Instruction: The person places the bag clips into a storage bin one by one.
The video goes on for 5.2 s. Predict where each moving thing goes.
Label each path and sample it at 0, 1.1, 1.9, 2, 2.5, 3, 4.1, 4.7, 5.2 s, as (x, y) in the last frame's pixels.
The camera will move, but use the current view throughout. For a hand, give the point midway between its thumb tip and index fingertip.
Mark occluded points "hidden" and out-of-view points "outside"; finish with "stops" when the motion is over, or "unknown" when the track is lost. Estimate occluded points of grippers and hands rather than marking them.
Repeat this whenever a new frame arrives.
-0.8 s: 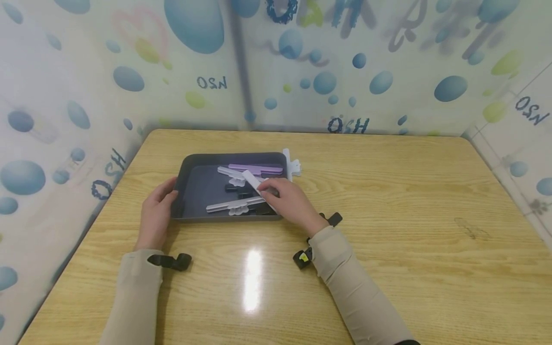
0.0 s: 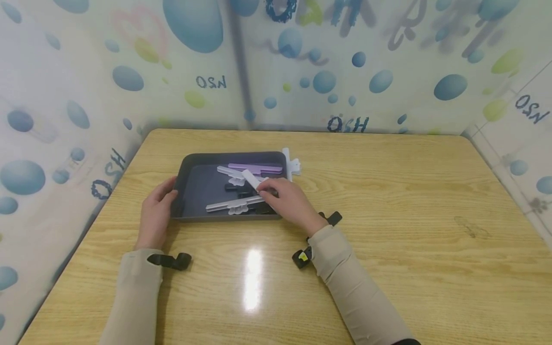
black bag clip: (329, 221) (329, 221) (329, 221) (329, 221) (329, 221) (320, 227) (311, 193) (294, 161) (263, 171)
right hand: (254, 192) (254, 191) (289, 187) (294, 194) (301, 207) (304, 211) (308, 185) (299, 160) (270, 170)

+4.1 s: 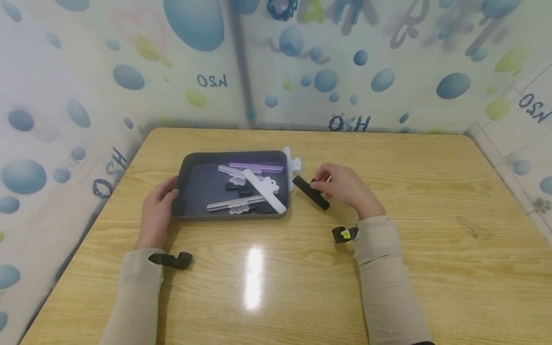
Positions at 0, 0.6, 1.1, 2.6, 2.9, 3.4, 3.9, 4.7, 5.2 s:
black bag clip: (312, 193) (296, 161) (264, 171) (255, 188) (255, 188) (255, 188) (250, 192) stops
right hand: (309, 184) (300, 159) (271, 169) (260, 185) stops

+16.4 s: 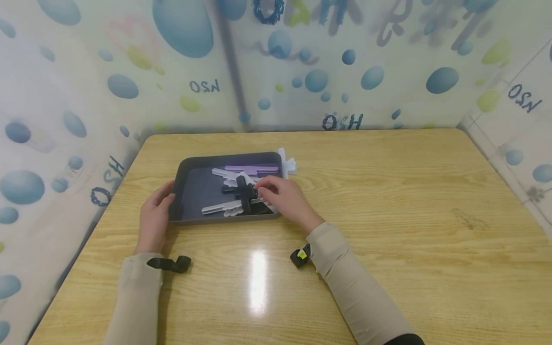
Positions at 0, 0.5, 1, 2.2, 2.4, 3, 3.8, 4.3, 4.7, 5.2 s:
right hand: (252, 189) (252, 189) (252, 190) (257, 185) (268, 176) (290, 166) (286, 161) (284, 166) (291, 166) (291, 166)

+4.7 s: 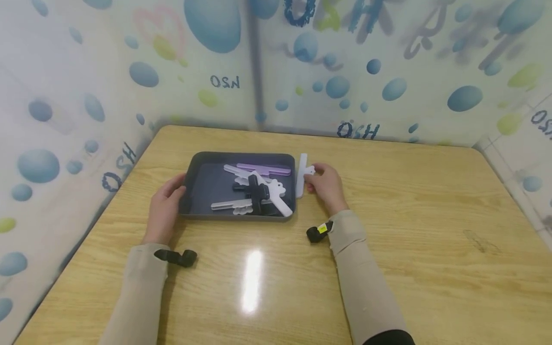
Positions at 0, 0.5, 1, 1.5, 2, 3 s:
pale bluish-white bag clip: (303, 173) (303, 172) (309, 166) (316, 160) (291, 153) hidden
right hand: (304, 170) (303, 170) (307, 163) (317, 154) (294, 148) unknown

